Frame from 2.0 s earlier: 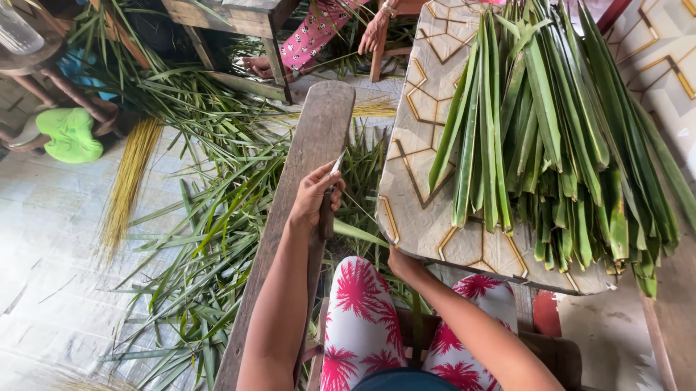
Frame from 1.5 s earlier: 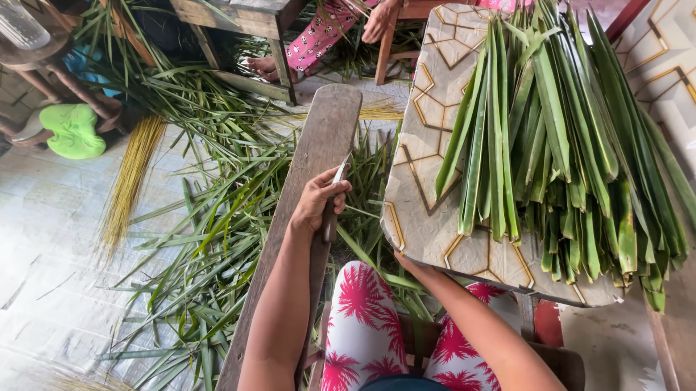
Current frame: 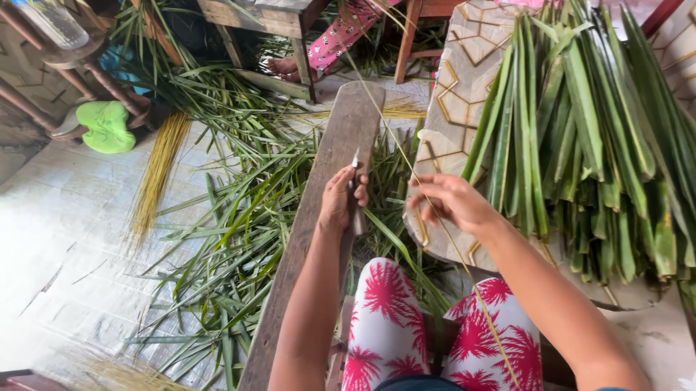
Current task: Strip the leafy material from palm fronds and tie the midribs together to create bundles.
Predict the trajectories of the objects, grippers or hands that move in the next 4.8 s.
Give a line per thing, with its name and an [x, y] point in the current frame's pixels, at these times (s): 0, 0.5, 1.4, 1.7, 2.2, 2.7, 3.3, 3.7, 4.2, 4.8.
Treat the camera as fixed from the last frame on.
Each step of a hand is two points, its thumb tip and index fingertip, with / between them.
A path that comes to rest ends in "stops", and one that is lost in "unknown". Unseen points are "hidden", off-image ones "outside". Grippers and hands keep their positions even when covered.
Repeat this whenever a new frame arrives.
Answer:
thin palm leaflet midrib: [419, 181] [370, 154] [367, 162] [365, 167] [366, 166] [376, 161] [375, 161] [372, 162] [365, 164] [364, 172]
left hand: [353, 169]/[360, 165] [359, 172]/[366, 167] [357, 171]/[363, 163] [349, 169]/[351, 157] [357, 170]/[358, 158] [366, 164]/[369, 152] [366, 166]/[368, 154] [363, 167]/[366, 156] [351, 162]/[352, 153] [355, 167]/[357, 157]
right hand: [421, 187]/[412, 182] [370, 154]/[369, 156] [366, 166]/[364, 166] [363, 169]/[361, 167] [355, 174]/[351, 170] [370, 168]/[368, 167] [375, 165]/[373, 162] [374, 166]/[372, 163] [366, 174]/[364, 170] [367, 172]/[365, 172]

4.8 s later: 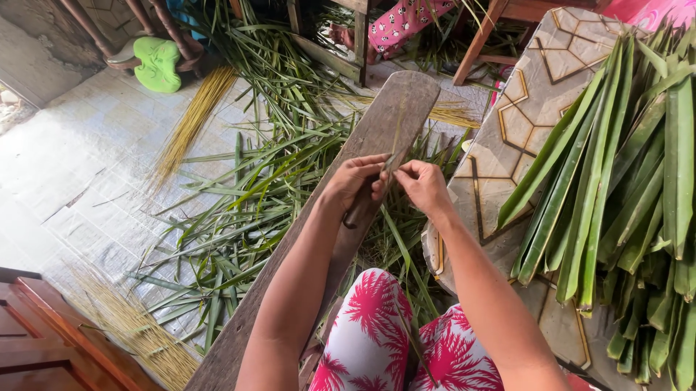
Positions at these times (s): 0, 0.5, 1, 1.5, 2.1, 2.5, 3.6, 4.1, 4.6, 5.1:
small knife with wooden handle: [369, 188] [350, 175] [352, 181] [363, 185] [364, 185] [339, 177] [260, 167] [338, 185] [354, 187] [370, 197]
thin palm leaflet midrib: [391, 174] [382, 177] [382, 178] [388, 174] [392, 169] [385, 180] [383, 202] [398, 166] [395, 173] [400, 168]
left hand: [383, 165]/[388, 155] [358, 148]/[361, 137] [366, 155]/[370, 145] [375, 160]/[380, 150] [379, 168]/[386, 159] [355, 154]/[360, 144] [247, 143]/[243, 137] [354, 155]/[360, 141] [372, 161]/[380, 150] [386, 174]/[397, 165]
right hand: [394, 174]/[392, 173] [382, 176]/[381, 182] [381, 180]/[379, 185] [383, 180]/[386, 191] [389, 172]/[389, 175] [381, 183]/[382, 185] [383, 210]/[385, 211] [393, 168]/[394, 170] [395, 168]/[390, 176] [400, 171]/[398, 169]

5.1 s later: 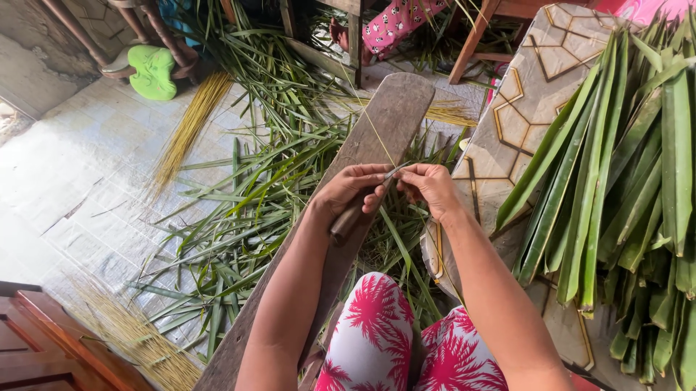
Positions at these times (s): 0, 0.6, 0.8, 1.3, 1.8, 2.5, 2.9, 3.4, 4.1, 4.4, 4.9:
small knife with wooden handle: [368, 201] [366, 196] [359, 193] [340, 186] [309, 177] [290, 180] [351, 190] [362, 196] [324, 182] [315, 178] [289, 170]
thin palm leaflet midrib: [397, 171] [393, 172] [390, 176] [382, 183] [374, 191] [378, 189] [392, 175] [393, 174] [383, 208] [385, 225] [383, 248]
left hand: [383, 178]/[394, 168] [383, 177]/[391, 169] [376, 173]/[383, 165] [356, 164]/[362, 157] [318, 150]/[321, 142] [295, 148]/[298, 140] [368, 169]/[377, 158] [381, 176]/[389, 168] [337, 150]/[343, 140] [325, 146]/[331, 136] [286, 139]/[290, 124]
right hand: [397, 174]/[396, 172] [397, 177]/[399, 182] [392, 180]/[396, 186] [384, 186]/[387, 193] [376, 193]/[380, 199] [377, 196]/[377, 197] [391, 180]/[391, 179] [391, 177]/[391, 175] [383, 216]/[384, 213] [385, 236]/[387, 231] [394, 268]/[393, 265]

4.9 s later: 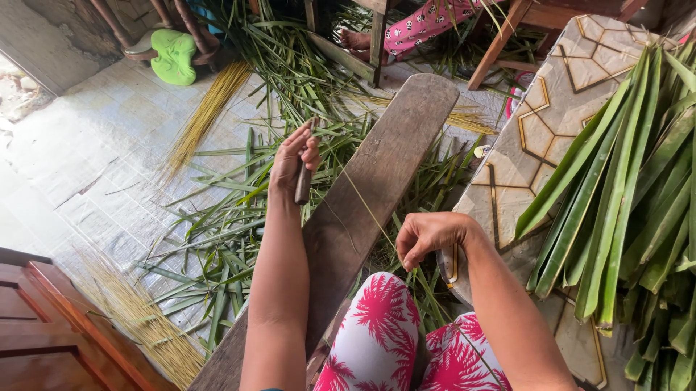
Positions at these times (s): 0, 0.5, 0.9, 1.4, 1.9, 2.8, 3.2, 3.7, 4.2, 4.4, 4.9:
small knife with wooden handle: [307, 165] [270, 160] [315, 172] [380, 193] [344, 176] [251, 167] [255, 163] hidden hidden hidden hidden
thin palm leaflet midrib: [396, 250] [392, 250] [400, 198] [410, 175] [396, 183] [387, 197] [427, 164] [422, 160] [420, 163] stops
left hand: [306, 134]/[312, 119] [256, 135]/[255, 126] [320, 137]/[326, 121] [401, 173]/[410, 163] [355, 141]/[360, 132] [231, 135]/[230, 119] [239, 134]/[236, 134] [317, 193]/[301, 174] [313, 197]/[311, 190] [303, 184]/[301, 183] [317, 189]/[319, 180]
right hand: [406, 270]/[405, 267] [407, 275]/[406, 272] [399, 205]/[395, 205] [410, 178]/[408, 177] [396, 187]/[396, 186] [392, 202]/[389, 200] [429, 169]/[421, 166] [422, 161]/[417, 160] [419, 163]/[415, 163] stops

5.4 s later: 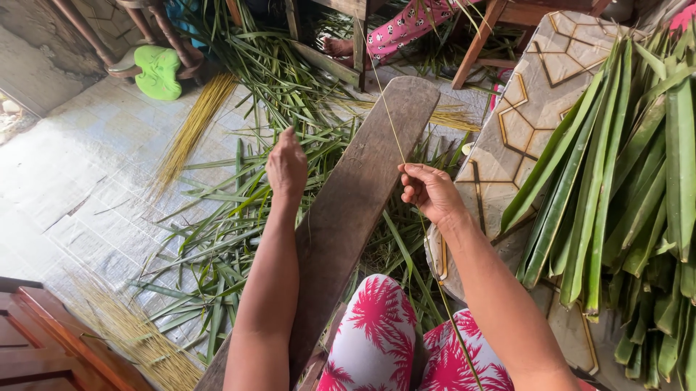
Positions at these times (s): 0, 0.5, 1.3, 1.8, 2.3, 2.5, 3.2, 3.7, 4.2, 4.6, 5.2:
small knife with wooden handle: hidden [359, 184] [343, 192] [311, 176] [355, 206] [350, 200] [353, 207] [352, 204] [352, 202] [329, 190] [302, 173]
thin palm leaflet midrib: [405, 165] [401, 166] [381, 183] [370, 195] [381, 170] [381, 175] [384, 176] [383, 174] [382, 174] [377, 179] [374, 184]
left hand: [291, 138]/[292, 132] [374, 149]/[379, 141] [351, 162]/[356, 151] [304, 145]/[306, 131] [370, 174]/[380, 165] [362, 169]/[370, 158] [372, 177]/[378, 170] [372, 175]/[379, 169] [371, 172]/[378, 166] [339, 155]/[344, 149] [303, 144]/[307, 139]
right hand: [405, 165]/[400, 167] [402, 167]/[398, 169] [383, 181]/[381, 184] [373, 199]/[369, 197] [385, 176]/[380, 174] [384, 177]/[380, 176] [382, 177]/[381, 176] [383, 175]/[381, 174] [382, 177]/[379, 176] [379, 185]/[376, 183] [379, 188]/[376, 189]

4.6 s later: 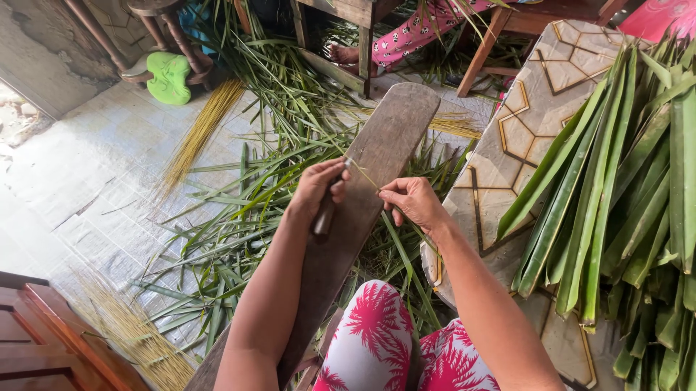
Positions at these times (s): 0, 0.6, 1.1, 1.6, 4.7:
small knife with wooden handle: [331, 199] [304, 182] [290, 180] [326, 197] [356, 213]
thin palm leaflet midrib: [378, 189] [375, 194] [381, 199] [393, 182] [377, 174]
left hand: [341, 164]/[346, 158] [306, 153]/[310, 148] [283, 152]/[286, 146] [331, 162]/[337, 149] [374, 183]/[377, 181]
right hand: [380, 195]/[377, 193] [380, 198]/[377, 199] [386, 205]/[383, 205] [396, 187]/[392, 187] outside/[429, 333]

